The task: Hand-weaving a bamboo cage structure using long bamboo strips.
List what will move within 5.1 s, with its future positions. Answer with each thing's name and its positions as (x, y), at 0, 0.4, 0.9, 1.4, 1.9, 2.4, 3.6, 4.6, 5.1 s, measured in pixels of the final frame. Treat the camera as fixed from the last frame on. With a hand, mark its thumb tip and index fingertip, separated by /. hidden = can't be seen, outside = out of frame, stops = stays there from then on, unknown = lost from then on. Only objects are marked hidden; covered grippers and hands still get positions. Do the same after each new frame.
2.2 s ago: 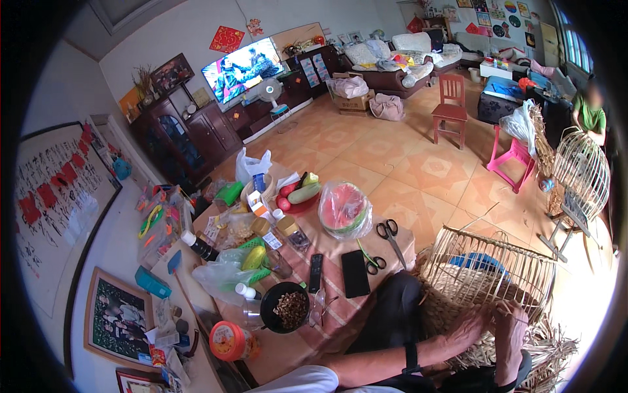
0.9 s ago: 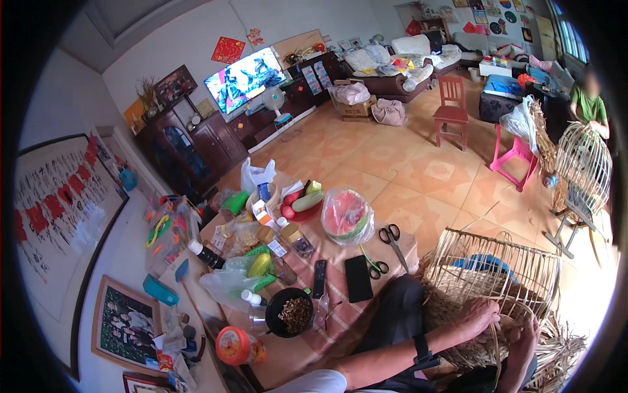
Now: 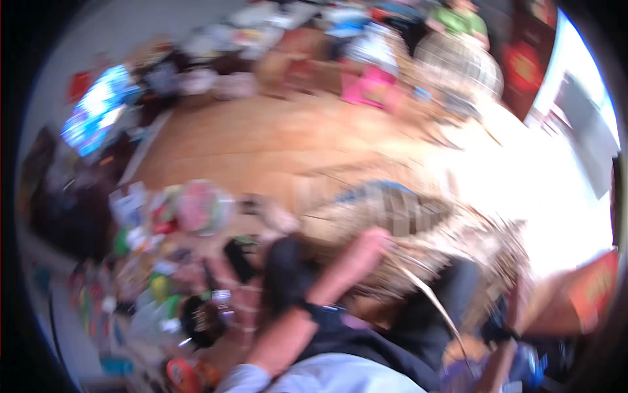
woven basket with cage frame: (378, 228) (412, 222) (416, 223) (398, 222) (388, 220) (380, 222) (385, 220) (398, 215) (396, 217)
long dried weaving strip: (432, 298) (424, 308) (418, 312) (430, 296) (430, 282) (431, 289) hidden (411, 292) (398, 272)
long dried weaving strip: hidden hidden hidden hidden hidden hidden (464, 232) (492, 275) (465, 259)
left hand: (392, 244)/(387, 246) (384, 241)/(375, 245) (381, 241)/(374, 246) (400, 245)/(394, 246) (397, 238)/(396, 232) (396, 236)/(397, 232) (403, 239)/(402, 235) (404, 264)/(399, 260) (377, 242)/(375, 237)
right hand: (524, 283)/(521, 272) (457, 332)/(460, 330) (451, 328)/(459, 319) (410, 266)/(406, 263) (474, 244)/(466, 240) (457, 242)/(458, 233) (427, 246)/(427, 237) (423, 271)/(431, 268) (403, 253)/(408, 251)

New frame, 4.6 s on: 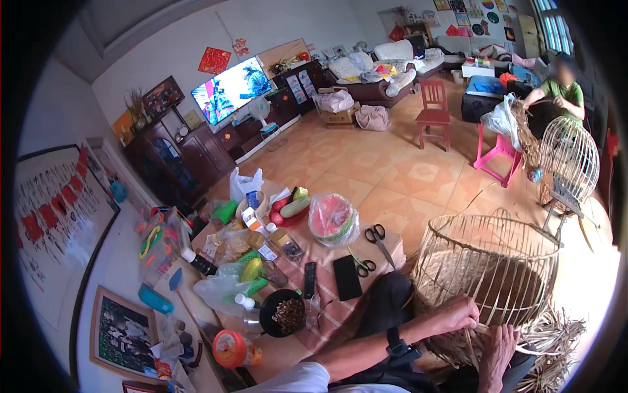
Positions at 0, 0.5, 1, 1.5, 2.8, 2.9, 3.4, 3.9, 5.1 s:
woven basket with cage frame: (485, 280) (483, 281) (479, 284) (478, 282) (480, 285) (479, 282) (470, 277) stops
long dried weaving strip: (470, 349) (467, 329) (471, 341) (464, 324) (568, 272) (555, 270) (495, 180) (471, 223) (488, 255)
long dried weaving strip: (535, 352) (521, 331) (530, 332) (518, 325) hidden hidden (492, 310) (485, 308) hidden
left hand: (475, 322)/(472, 319) (461, 298)/(460, 294) (458, 291)/(462, 289) (462, 297)/(470, 293) (469, 297)/(476, 293) (471, 300)/(479, 291) (478, 295)/(477, 289) (468, 296)/(467, 294) (470, 294)/(478, 287)
right hand: (484, 335)/(492, 333) (477, 314)/(481, 313) (487, 317)/(488, 310) (465, 331)/(475, 321) (503, 282)/(503, 284) (512, 276)/(509, 279) (494, 266)/(500, 265) (489, 261)/(489, 261) (506, 311)/(515, 306)

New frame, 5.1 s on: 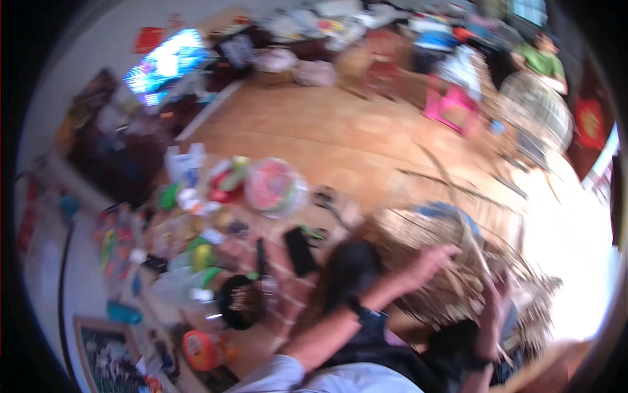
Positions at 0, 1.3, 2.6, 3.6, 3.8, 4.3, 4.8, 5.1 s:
woven basket with cage frame: (444, 246) (460, 252) (467, 249) (463, 249) (450, 244) (452, 242) (447, 238) (448, 237)
long dried weaving strip: (461, 216) (490, 259) (474, 329) (498, 321) (486, 308) (491, 308) hidden hidden
long dried weaving strip: hidden (461, 310) (463, 339) (483, 333) (471, 319) (476, 319) (470, 307) hidden
left hand: (445, 260)/(453, 252) (447, 262)/(458, 259) (426, 262)/(437, 258) (448, 272)/(458, 264) (447, 271)/(458, 262) (454, 257)/(458, 247) (456, 260)/(454, 257) (459, 257)/(461, 254)
right hand: (487, 277)/(495, 270) (509, 303)/(499, 300) (456, 365)/(456, 362) (458, 317)/(460, 312) (464, 293)/(465, 287) (524, 290)/(525, 282) (484, 273)/(486, 264) (473, 269)/(479, 266)

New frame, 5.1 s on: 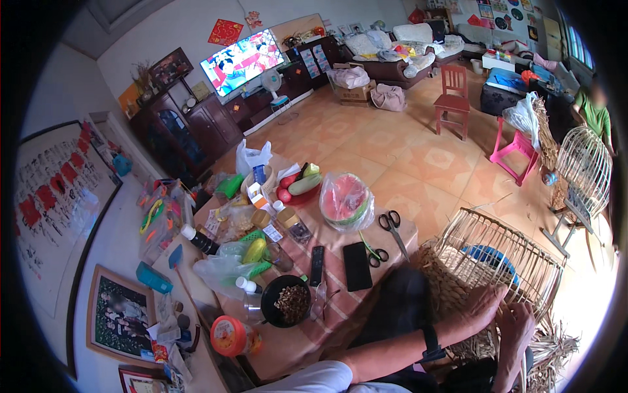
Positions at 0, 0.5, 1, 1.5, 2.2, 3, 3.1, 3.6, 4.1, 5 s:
woven basket with cage frame: (491, 278) (489, 279) (491, 279) (492, 278) (493, 284) (497, 291) (496, 291) (494, 290) (495, 291) (497, 283)
long dried weaving strip: hidden hidden hidden hidden (491, 350) (487, 348) (485, 350) (487, 342) (558, 271) (568, 243)
long dried weaving strip: (524, 368) (527, 369) (515, 366) (525, 372) (555, 318) (539, 354) (538, 361) (530, 356) (525, 349) (519, 328)
left hand: (496, 299)/(498, 296) (504, 293)/(496, 301) (499, 300)/(500, 296) (490, 303)/(494, 295) (490, 304)/(490, 303) (488, 304)/(495, 301) (486, 305)/(494, 302) (475, 320)/(497, 304) (488, 308)/(489, 301) (493, 307)/(491, 308)
right hand: (506, 312)/(512, 310) (508, 314)/(513, 314) (504, 301)/(508, 302) (499, 313)/(507, 313) (509, 315)/(510, 309) (509, 334)/(508, 320) (507, 335)/(510, 321) (479, 356)/(484, 349) (573, 337)/(564, 331) (526, 281)/(529, 277)

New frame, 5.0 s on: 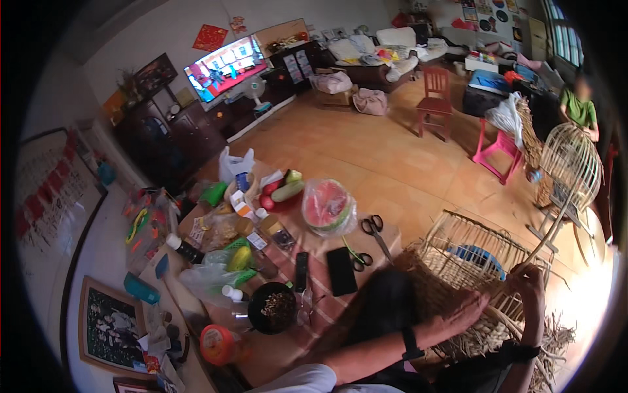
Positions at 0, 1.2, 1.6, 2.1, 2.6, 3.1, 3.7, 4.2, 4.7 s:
long dried weaving strip: (549, 234) (500, 210) (494, 217) (492, 237) (478, 260) (482, 270) (531, 331) (530, 352) (532, 354)
long dried weaving strip: (505, 320) (518, 364) (509, 367) (488, 333) (490, 343) (480, 353) (488, 354) (487, 350) (492, 350)
left hand: (476, 302)/(474, 303) (486, 295)/(480, 293) (489, 292)/(482, 288) (488, 291)/(482, 290) (486, 302)/(480, 297) stops
right hand: (509, 274)/(512, 270) (506, 280)/(513, 276) (512, 280)/(515, 281) (505, 307)/(509, 314) (506, 302)/(511, 299) (493, 322)/(489, 328) (508, 333)/(510, 330) (487, 311)/(494, 303) (487, 311)/(494, 305)

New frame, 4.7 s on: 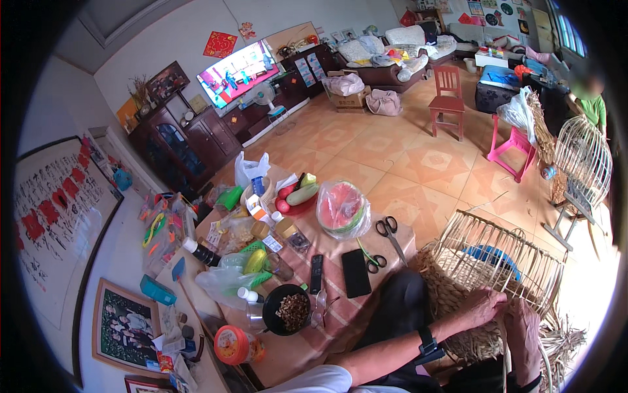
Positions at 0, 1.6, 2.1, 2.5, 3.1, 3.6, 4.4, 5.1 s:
woven basket with cage frame: (493, 281) (495, 288) (496, 294) (495, 293) (491, 285) (487, 284) (486, 285) (496, 291)
long dried weaving strip: (506, 356) (494, 348) (500, 352) (497, 338) (531, 335) (550, 300) (562, 266) (572, 255)
left hand: (502, 307)/(501, 303) (491, 289)/(509, 287) (489, 307)/(507, 302) (496, 309)/(505, 305) (499, 329)/(508, 313) (501, 324)/(500, 312) (498, 311)/(494, 311) (498, 308)/(498, 302)
right hand: (505, 315)/(511, 310) (503, 330)/(505, 321) (517, 324)/(515, 314) (486, 345)/(501, 339) (539, 353)/(549, 344) (566, 310)/(572, 303) (491, 340)/(492, 339) (539, 281)/(538, 276)

